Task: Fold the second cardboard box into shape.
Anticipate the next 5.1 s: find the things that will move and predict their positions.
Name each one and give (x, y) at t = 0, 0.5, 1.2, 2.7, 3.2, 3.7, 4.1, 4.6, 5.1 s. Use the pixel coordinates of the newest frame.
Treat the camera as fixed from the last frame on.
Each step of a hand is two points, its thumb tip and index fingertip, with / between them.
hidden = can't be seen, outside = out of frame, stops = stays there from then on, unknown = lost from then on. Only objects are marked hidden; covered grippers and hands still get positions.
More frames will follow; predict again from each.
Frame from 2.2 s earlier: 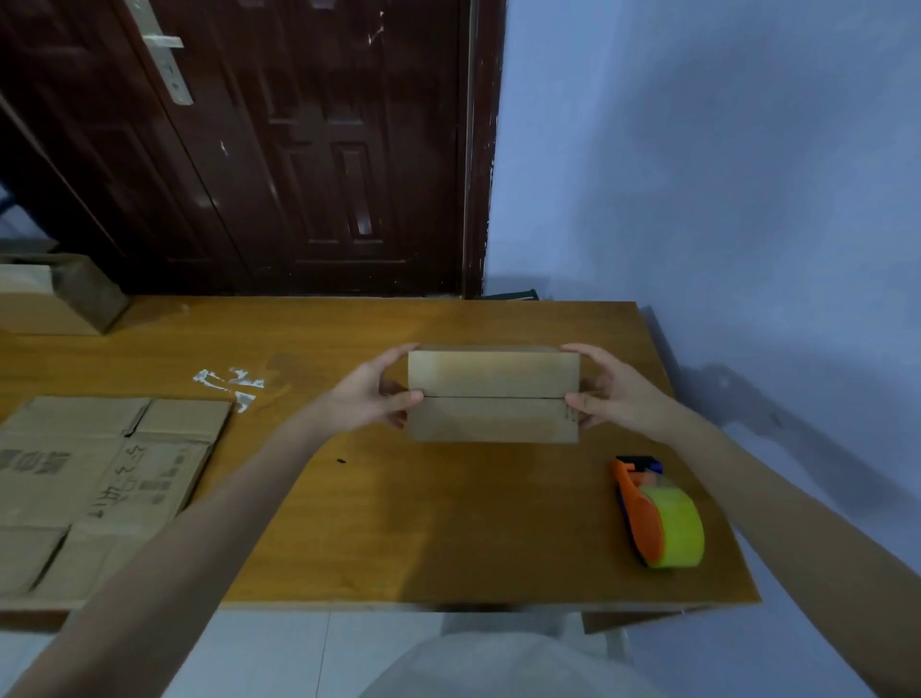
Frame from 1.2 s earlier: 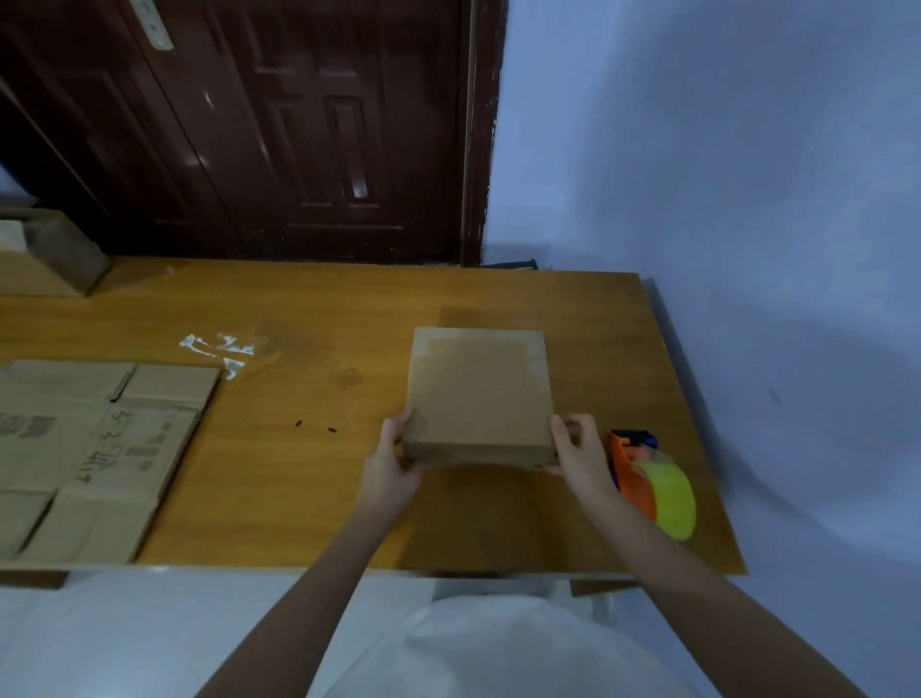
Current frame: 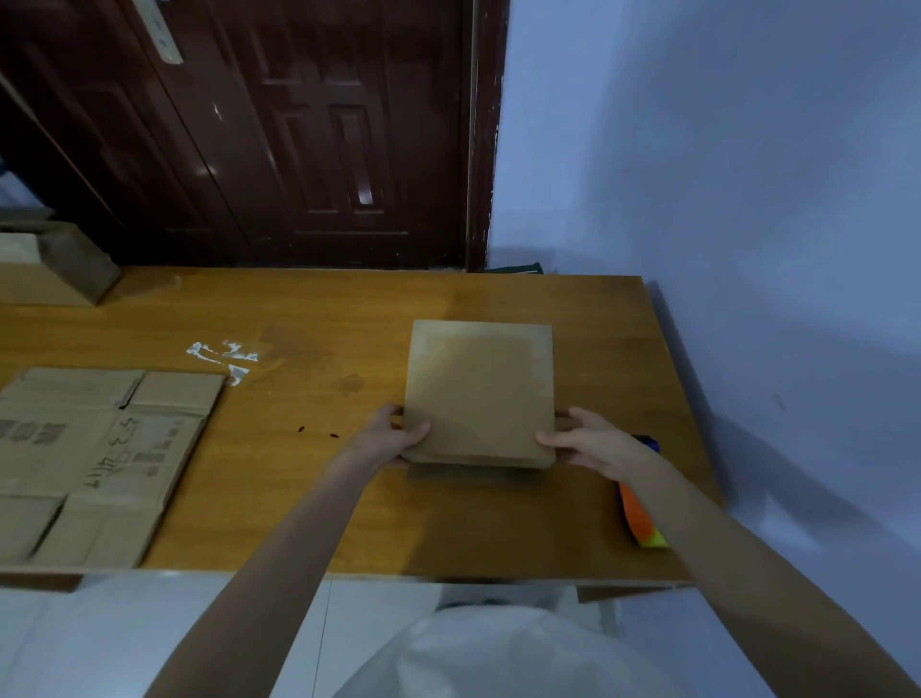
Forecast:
small brown cardboard box: (479, 394) (488, 407) (493, 418) stops
left hand: (431, 424)/(407, 412) (436, 467)/(413, 436) (396, 433)/(409, 437) (444, 423)/(425, 340) (436, 399)/(423, 367) (426, 456)/(424, 393) (436, 448)/(425, 390) (427, 423)/(427, 393) (422, 414)/(422, 390)
right hand: (530, 442)/(557, 415) (532, 471)/(557, 408) (579, 391)/(560, 398) (542, 404)/(542, 353) (532, 398)/(533, 357) (553, 425)/(543, 389) (552, 424)/(540, 385) (554, 428)/(541, 398) (537, 426)/(555, 363)

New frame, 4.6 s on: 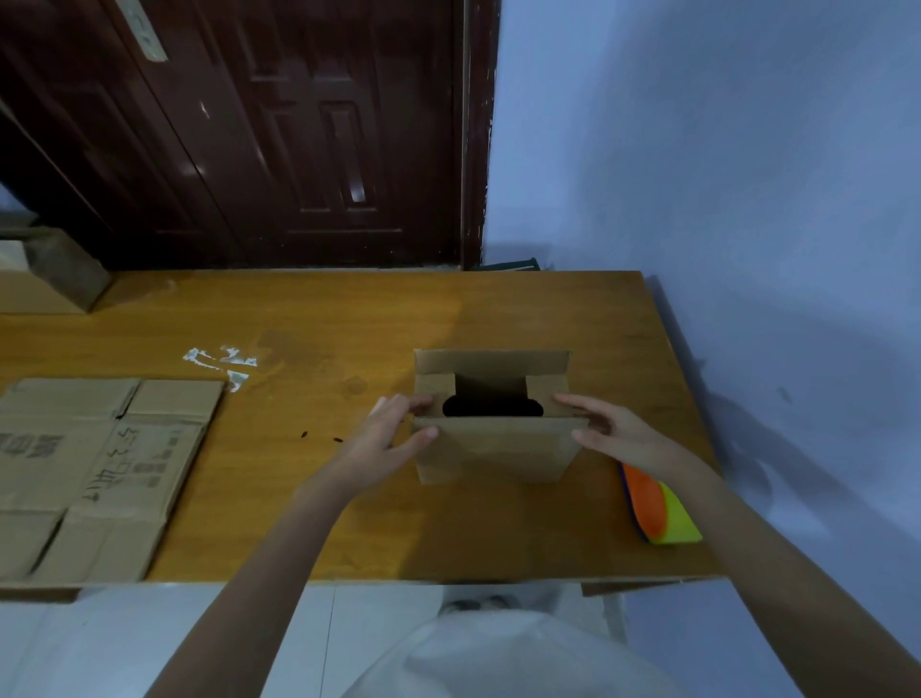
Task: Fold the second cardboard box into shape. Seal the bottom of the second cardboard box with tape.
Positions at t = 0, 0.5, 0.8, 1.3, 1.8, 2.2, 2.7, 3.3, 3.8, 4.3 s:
small brown cardboard box: (494, 417) (494, 419) (493, 421) (494, 425) (493, 426) (492, 425) (493, 424) (500, 418) (487, 439) (482, 441)
orange and blue tape dispenser with yellow tape: (658, 499) (658, 499) (658, 499) (658, 499) (658, 499) (664, 489) (670, 482) (555, 383) (517, 402) (522, 406)
left hand: (436, 427)/(434, 396) (429, 418)/(429, 393) (428, 417)/(399, 353) (428, 411)/(431, 403) (430, 410)/(427, 411) (435, 417)/(442, 408) (470, 419)/(453, 412) (459, 425)/(453, 399) (450, 412)/(447, 380) (501, 382)/(488, 378)
right hand: (565, 429)/(548, 398) (546, 427)/(562, 363) (544, 430)/(562, 353) (556, 423)/(551, 408) (643, 471)/(675, 434) (637, 537)/(701, 505) (647, 520)/(679, 518) (556, 428)/(581, 397) (524, 445)/(550, 422) (526, 446)/(542, 408)

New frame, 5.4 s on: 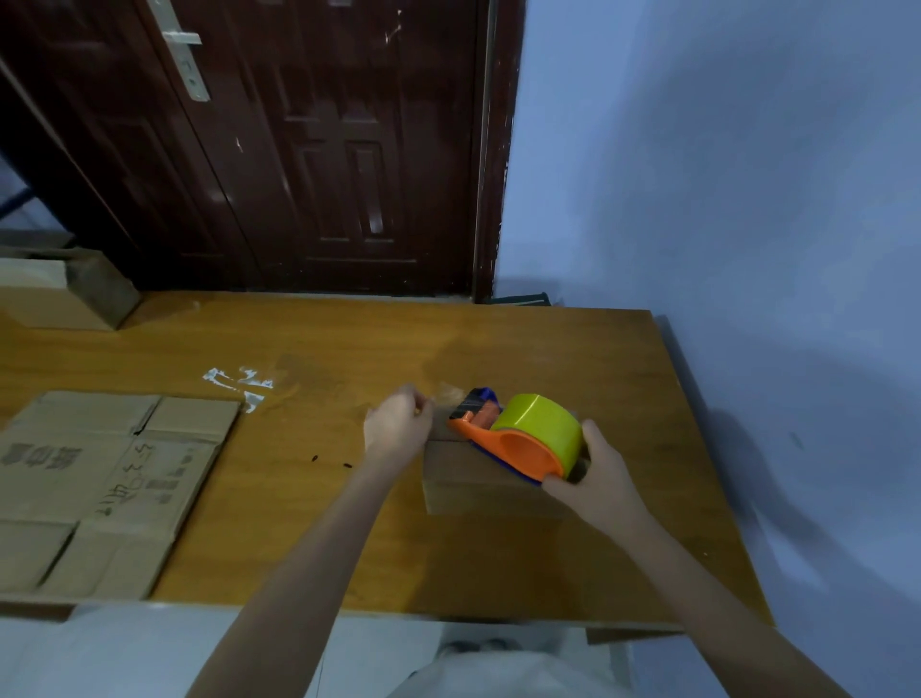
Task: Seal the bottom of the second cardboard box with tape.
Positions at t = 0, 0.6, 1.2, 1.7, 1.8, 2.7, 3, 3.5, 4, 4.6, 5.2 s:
small brown cardboard box: (489, 469) (489, 469) (501, 471) (502, 471) (504, 470) (508, 459) (506, 453) (499, 457) (503, 461) (501, 455) (495, 457)
orange and blue tape dispenser with yellow tape: (521, 435) (521, 435) (523, 426) (529, 418) (529, 415) (519, 387) (517, 378) (500, 371) (516, 382) (515, 387) (519, 405)
left hand: (429, 395)/(420, 406) (419, 395)/(419, 377) (430, 416)/(435, 415) (472, 465)/(462, 411) (477, 451)/(466, 408) (488, 427)/(456, 395) (488, 419)/(463, 400) (473, 413)/(464, 412) (480, 418)/(471, 406) (482, 442)/(469, 397) (441, 420)/(428, 383)
right hand: (537, 479)/(565, 455) (538, 479)/(559, 449) (538, 444)/(566, 417) (552, 437)/(563, 405) (553, 423)/(561, 404) (588, 360)/(580, 358) (543, 396)/(579, 339) (484, 409)/(480, 368) (523, 366)/(567, 334) (530, 369)/(563, 353) (503, 400)/(552, 370)

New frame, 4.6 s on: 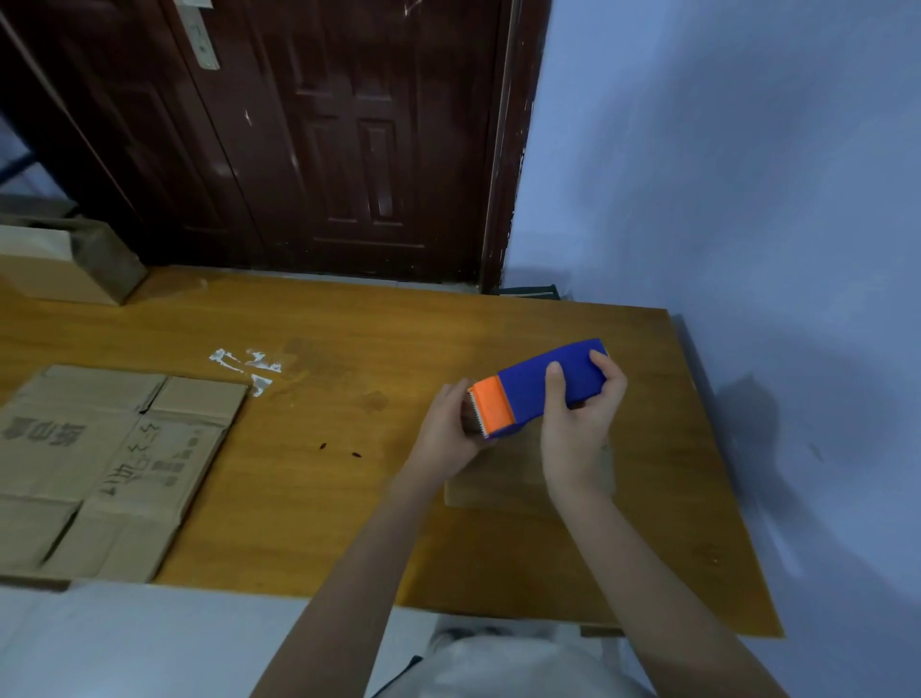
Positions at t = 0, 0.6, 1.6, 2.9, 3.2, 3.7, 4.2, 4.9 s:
small brown cardboard box: (524, 458) (520, 461) (520, 461) (520, 461) (520, 461) (520, 461) (528, 458) (490, 464)
orange and blue tape dispenser with yellow tape: (540, 387) (542, 405) (538, 410) (547, 422) (538, 415) (547, 419) (535, 414) (498, 410)
left hand: (498, 440)/(486, 393) (457, 416)/(444, 376) (438, 415)/(429, 411) (450, 409)/(436, 394) (450, 410)/(436, 396) (435, 455)/(430, 451) (457, 443)/(458, 411) (458, 471)/(434, 416)
right hand: (555, 369)/(591, 353) (523, 399)/(577, 370) (513, 402)/(561, 375) (524, 405)/(572, 384) (495, 405)/(529, 375) (515, 412)/(548, 394) (502, 408)/(533, 390) (469, 401)/(501, 381)

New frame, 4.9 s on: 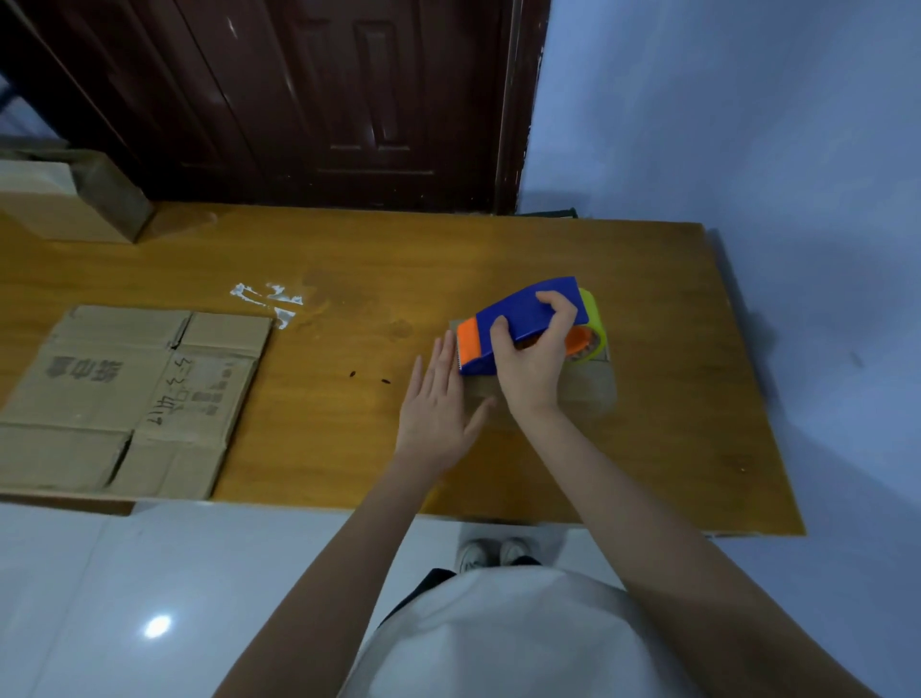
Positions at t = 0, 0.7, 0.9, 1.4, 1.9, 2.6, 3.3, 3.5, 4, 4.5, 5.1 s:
small brown cardboard box: (531, 374) (529, 374) (531, 372) (545, 375) (554, 371) (574, 374) (536, 368) (532, 370) (523, 374) (527, 374) (526, 364)
orange and blue tape dispenser with yellow tape: (531, 327) (533, 328) (536, 325) (579, 328) (716, 316) (700, 331) (644, 331) (644, 332) (644, 334) (655, 342) (665, 354)
left hand: (492, 389)/(463, 337) (495, 395)/(458, 345) (495, 396)/(457, 344) (506, 398)/(468, 351) (506, 398)/(476, 346) (515, 400)/(478, 354) (510, 383)/(470, 331) (553, 394)/(518, 340) (593, 400)/(546, 342) (595, 392)/(545, 344) (595, 397)/(554, 336)
right hand: (501, 319)/(534, 297) (496, 322)/(547, 294) (505, 318)/(555, 289) (552, 316)/(612, 286) (671, 307)/(749, 277) (642, 337)/(684, 302) (592, 332)/(632, 305) (593, 332)/(636, 304) (594, 335)/(638, 310) (633, 328)/(690, 308) (673, 327)/(725, 324)

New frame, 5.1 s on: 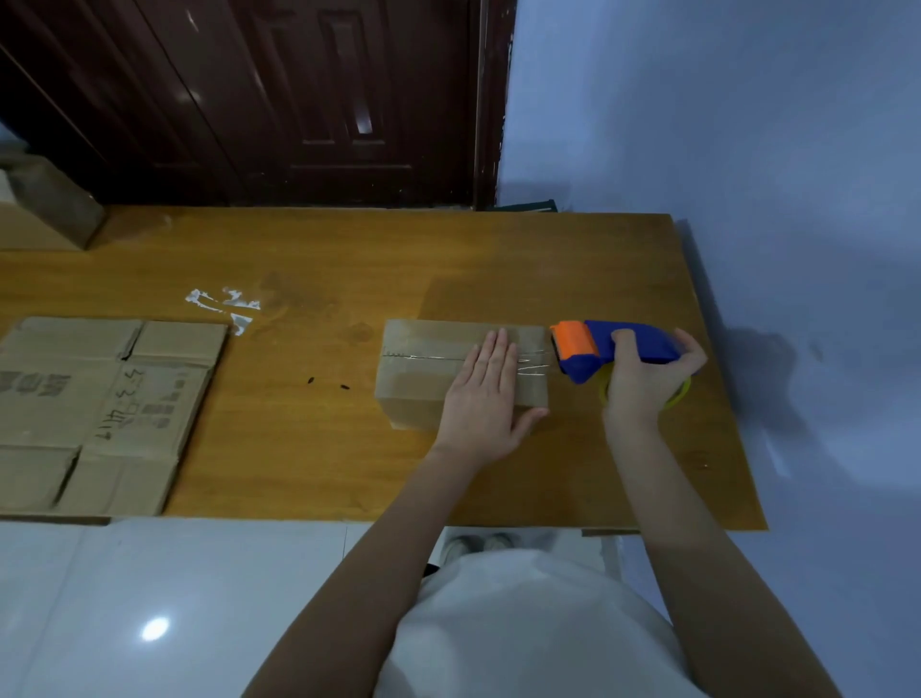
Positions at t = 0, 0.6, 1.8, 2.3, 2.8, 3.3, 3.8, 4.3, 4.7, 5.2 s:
orange and blue tape dispenser with yellow tape: (619, 354) (624, 358) (599, 376) (644, 363) (696, 347) (612, 363) (605, 361) (603, 352) (618, 345) (638, 350)
left hand: (547, 400)/(508, 338) (547, 404)/(515, 341) (551, 413)/(526, 336) (553, 407)/(527, 334) (550, 403)/(528, 331) (550, 404)/(528, 332) (545, 407)/(524, 339) (545, 410)/(522, 343) (548, 407)/(526, 336) (562, 390)/(536, 330)
right hand: (624, 326)/(678, 322) (629, 328)/(681, 333) (604, 349)/(659, 364) unknown

